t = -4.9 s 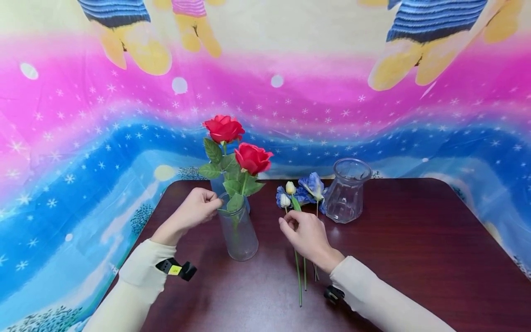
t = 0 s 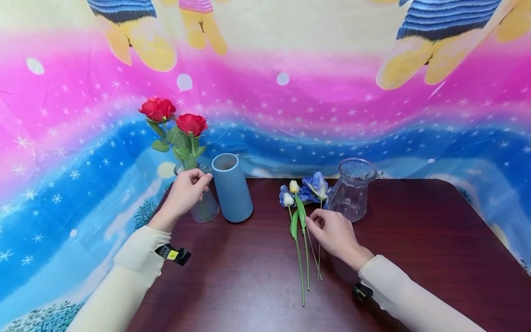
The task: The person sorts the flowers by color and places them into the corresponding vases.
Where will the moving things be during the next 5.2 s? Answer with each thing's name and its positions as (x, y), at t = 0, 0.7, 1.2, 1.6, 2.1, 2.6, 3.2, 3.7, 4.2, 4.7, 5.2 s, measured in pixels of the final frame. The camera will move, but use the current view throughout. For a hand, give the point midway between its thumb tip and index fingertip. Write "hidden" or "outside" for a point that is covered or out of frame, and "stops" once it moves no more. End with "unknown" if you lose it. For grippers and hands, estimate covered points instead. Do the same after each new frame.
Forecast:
blue ceramic vase: (232, 189) (232, 189) (232, 189) (233, 189) (233, 190) (235, 201) (235, 220) stops
left hand: (211, 181) (217, 173) (216, 171) (214, 171) (212, 173) (213, 182) (209, 199) (208, 204) stops
right hand: (310, 223) (298, 221) (296, 226) (298, 227) (299, 227) (302, 228) (304, 229) (303, 232) (303, 238) (301, 250) (301, 255)

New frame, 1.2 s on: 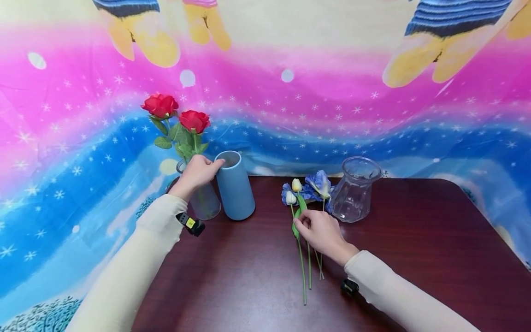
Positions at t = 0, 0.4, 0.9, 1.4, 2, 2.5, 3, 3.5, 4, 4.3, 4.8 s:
blue ceramic vase: (235, 186) (236, 187) (235, 188) (237, 199) (237, 218) stops
left hand: (218, 168) (217, 168) (214, 170) (215, 179) (212, 197) (210, 202) stops
right hand: (299, 224) (300, 226) (301, 226) (305, 226) (307, 228) (306, 231) (305, 237) (303, 248) (303, 254) (304, 252) (308, 253)

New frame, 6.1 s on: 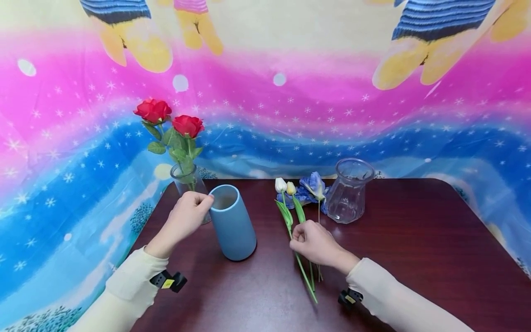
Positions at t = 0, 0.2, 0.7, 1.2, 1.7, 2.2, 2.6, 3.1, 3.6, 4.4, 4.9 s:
white tulip: (290, 228) (288, 225) (285, 216) (286, 206) (279, 175) (262, 151) (249, 135) (252, 119) (233, 134) (220, 161) (220, 161)
right hand: (299, 246) (297, 244) (295, 236) (293, 225) (282, 202) (261, 180) (248, 164) (242, 148) (228, 159) (225, 191) (225, 194)

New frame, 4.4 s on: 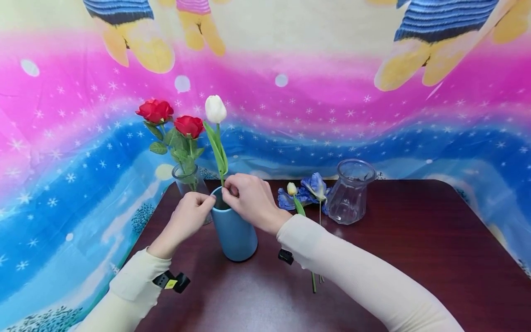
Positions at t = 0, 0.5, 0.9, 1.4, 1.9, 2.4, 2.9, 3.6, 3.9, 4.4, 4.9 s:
white tulip: (222, 161) (221, 162) (220, 168) (226, 178) stops
pale yellow tulip: (299, 207) (299, 207) (299, 207) (299, 207) (299, 207) (299, 207) (299, 207) (299, 207) (299, 207) (305, 220) (306, 220)
right hand: (227, 191) (227, 194) (228, 194) (239, 192) (260, 195) (280, 204) (292, 214) (305, 232) (308, 240) (309, 247) (309, 245)

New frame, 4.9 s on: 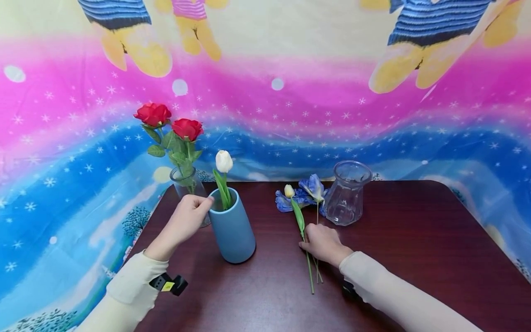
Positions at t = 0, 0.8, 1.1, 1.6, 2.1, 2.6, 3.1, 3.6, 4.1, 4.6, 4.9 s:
pale yellow tulip: (300, 219) (299, 219) (299, 216) (297, 210) (296, 201) (291, 187) (287, 173) (279, 160) (262, 150) (249, 134) (244, 123)
right hand: (307, 247) (310, 243) (309, 240) (305, 234) (302, 225) (298, 213) (288, 197) (279, 186) (262, 178) (245, 165) (238, 157)

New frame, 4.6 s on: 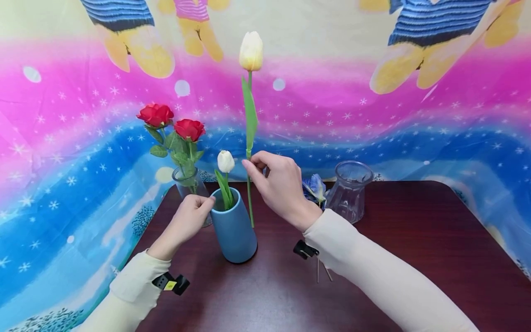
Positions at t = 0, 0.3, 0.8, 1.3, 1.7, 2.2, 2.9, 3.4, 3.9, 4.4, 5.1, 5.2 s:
pale yellow tulip: (251, 134) (245, 123) (236, 111) (229, 143) (235, 153) (235, 165) (236, 180) stops
right hand: (247, 165) (239, 156) (229, 146) (225, 174) (228, 191) (228, 198) (233, 202) (250, 203) (268, 208) (282, 219) (294, 227) (296, 227)

